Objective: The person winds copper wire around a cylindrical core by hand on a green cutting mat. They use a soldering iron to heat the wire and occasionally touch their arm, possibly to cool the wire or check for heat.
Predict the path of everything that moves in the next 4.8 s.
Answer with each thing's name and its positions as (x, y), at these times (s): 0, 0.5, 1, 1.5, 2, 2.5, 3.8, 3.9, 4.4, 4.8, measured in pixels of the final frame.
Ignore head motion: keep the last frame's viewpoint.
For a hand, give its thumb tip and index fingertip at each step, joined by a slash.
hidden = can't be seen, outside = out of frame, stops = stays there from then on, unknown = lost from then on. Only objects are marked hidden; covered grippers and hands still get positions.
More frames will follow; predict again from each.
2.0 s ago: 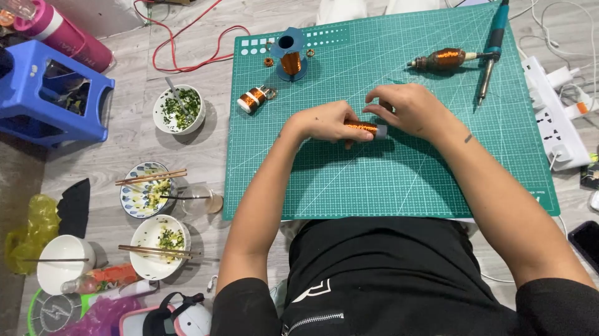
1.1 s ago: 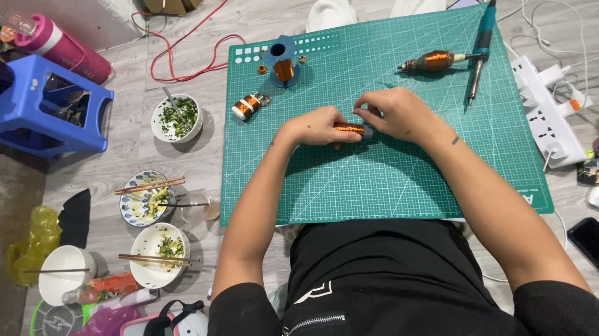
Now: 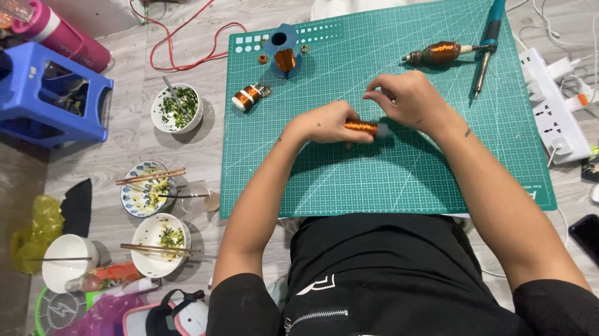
grey tube wound with copper wire: (360, 128) (345, 80) (355, 111) (362, 108) (353, 96) (359, 90) (341, 81) (336, 79) (301, 64) (302, 68)
teal soldering iron: (490, 38) (490, 38) (490, 38) (490, 38) (490, 38) (490, 38) (490, 38) (490, 38) (482, 74) (548, 33)
left hand: (370, 138)/(355, 139) (352, 91)/(344, 77) (359, 115)/(350, 107) (364, 103)/(360, 102) (362, 101)/(354, 89) (361, 89)/(353, 87) (355, 82)/(344, 96) (352, 78)/(338, 94) (316, 65)/(307, 73) (318, 70)/(307, 83)
right hand: (369, 90)/(370, 89) (368, 103)/(368, 102) (367, 102)/(369, 100) (367, 107)/(364, 102) (368, 99)/(372, 98) (368, 105)/(362, 95) (503, 51)/(471, 35) (526, 76)/(495, 51) (505, 66)/(492, 56) (561, 49)/(564, 32)

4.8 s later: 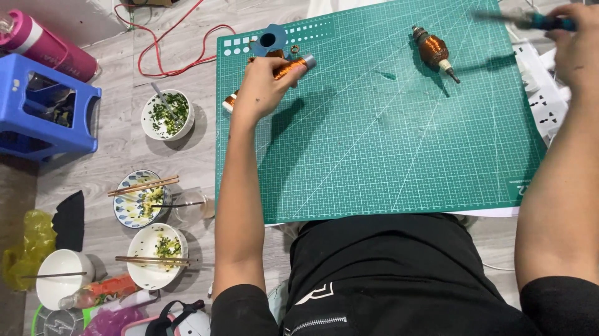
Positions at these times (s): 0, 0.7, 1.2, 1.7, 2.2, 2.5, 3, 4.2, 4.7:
grey tube wound with copper wire: (289, 68) (315, 91) (319, 94) (321, 95) (321, 96) (320, 97) (320, 97) (325, 84) (333, 70)
teal soldering iron: (536, 21) (462, 39) stops
left hand: (305, 69)/(296, 83) (338, 92)/(317, 108) (339, 98)/(324, 106) (338, 100)/(323, 108) (337, 102)/(322, 110) (337, 102)/(322, 108) (337, 102)/(322, 110) (342, 89)/(334, 91) (346, 74)/(347, 65)
right hand: (552, 35)/(554, 18) (482, 54)/(486, 39) (467, 55)/(473, 40) (465, 55)/(470, 40) (465, 55)/(470, 39) (464, 55)/(470, 40) (465, 54)/(471, 40) (484, 24)/outside (355, 88)/(359, 88)

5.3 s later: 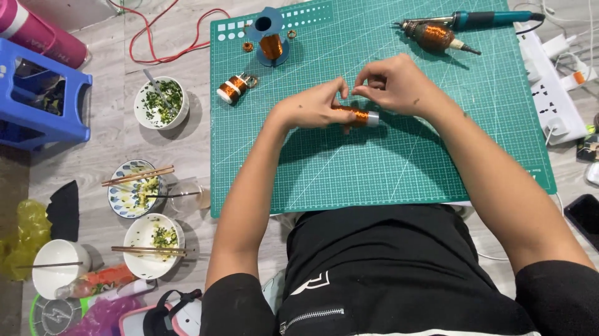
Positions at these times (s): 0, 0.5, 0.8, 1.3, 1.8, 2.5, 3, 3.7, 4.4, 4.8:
grey tube wound with copper wire: (352, 115) (339, 63) (328, 48) (324, 44) (342, 56) (346, 79) (348, 107) (342, 75) (338, 71) (323, 39)
left hand: (352, 117)/(343, 105) (350, 72)/(343, 81) (340, 50)/(338, 64) (337, 44)/(335, 61) (356, 64)/(346, 67) (356, 92)/(343, 78) (347, 105)/(343, 101) (344, 77)/(337, 75) (350, 82)/(342, 83) (328, 39)/(338, 53)
right hand: (359, 92)/(359, 88) (357, 80)/(363, 80) (362, 74)/(361, 73) (360, 70)/(352, 71) (352, 90)/(346, 79) (356, 93)/(354, 88) (357, 89)/(358, 85) (355, 88)/(352, 80) (358, 83)/(358, 83) (366, 63)/(352, 67)

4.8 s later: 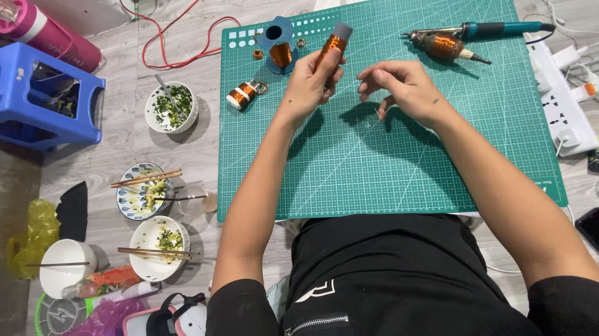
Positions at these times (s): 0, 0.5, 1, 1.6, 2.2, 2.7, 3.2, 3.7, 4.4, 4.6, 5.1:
grey tube wound with copper wire: (331, 50) (337, 57) (357, 125) (350, 80) (338, 57) (336, 53) (337, 54) (334, 54) (339, 57) (339, 56) (347, 60)
left hand: (337, 50)/(346, 64) (346, 59)/(349, 73) (363, 127)/(351, 128) (365, 92)/(357, 97) (348, 57)/(359, 62) (344, 56)/(355, 62) (345, 56)/(354, 64) (341, 54)/(352, 63) (345, 58)/(357, 65) (346, 58)/(356, 67) (356, 62)/(361, 74)
right hand: (373, 74)/(360, 78) (367, 84)/(362, 79) (364, 97)/(367, 96) (368, 88)/(369, 88) (364, 94)/(370, 75) (366, 90)/(372, 54) (373, 73)/(375, 69) (376, 71)/(368, 82) (371, 79)/(367, 78) (379, 69)/(376, 70) (389, 63)/(381, 59)

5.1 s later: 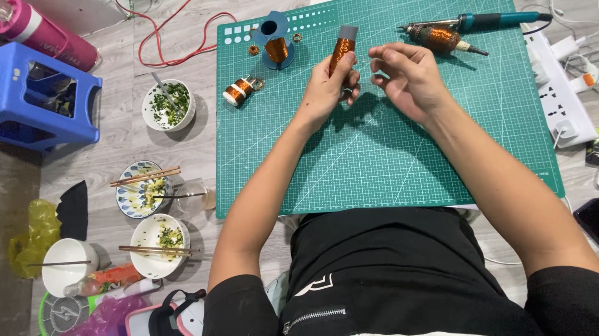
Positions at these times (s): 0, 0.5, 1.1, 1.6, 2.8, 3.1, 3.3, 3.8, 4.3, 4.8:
grey tube wound with copper wire: (343, 53) (349, 59) (341, 54) (321, 51) (343, 94) (354, 124) (348, 89) (345, 62) (366, 94) (356, 48)
left hand: (351, 56)/(357, 68) (362, 66)/(363, 58) (351, 58)/(357, 59) (331, 57)/(329, 59) (342, 87)/(340, 94) (353, 124)/(345, 125) (355, 98)/(349, 87) (350, 62)/(359, 52) (355, 102)/(360, 80) (347, 64)/(336, 47)
right hand: (385, 55)/(376, 52) (374, 72)/(383, 70) (378, 67)/(386, 85) (362, 86)/(357, 99) (361, 105)/(364, 112) (364, 92)/(366, 95) (364, 92)/(366, 95) (371, 78)/(371, 83) (372, 74)/(369, 70) (365, 85)/(353, 85)

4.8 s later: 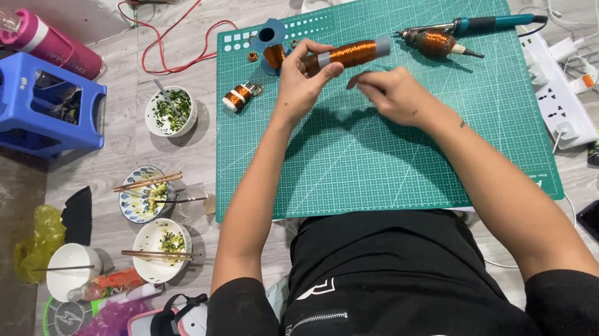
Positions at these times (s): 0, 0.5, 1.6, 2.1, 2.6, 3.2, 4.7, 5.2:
grey tube wound with copper wire: (353, 53) (358, 72) (340, 78) (346, 87) (334, 82) (346, 108) (352, 31) (349, 32)
copper-wound motor armature: (435, 43) (435, 43) (439, 48) (430, 54) (414, 67) (404, 73) stops
left hand: (344, 69)/(334, 52) (342, 87)/(337, 63) (330, 91)/(322, 71) (336, 96)/(331, 77) (329, 93)/(321, 80) (338, 120)/(338, 101) (356, 39)/(359, 46) (356, 36)/(356, 52)
right hand: (363, 89)/(351, 89) (363, 91)/(355, 88) (353, 93)/(347, 100) (354, 89)/(358, 100) (350, 104)/(351, 102) (353, 98)/(351, 95) (309, 148)/(320, 114) (302, 166)/(296, 182)

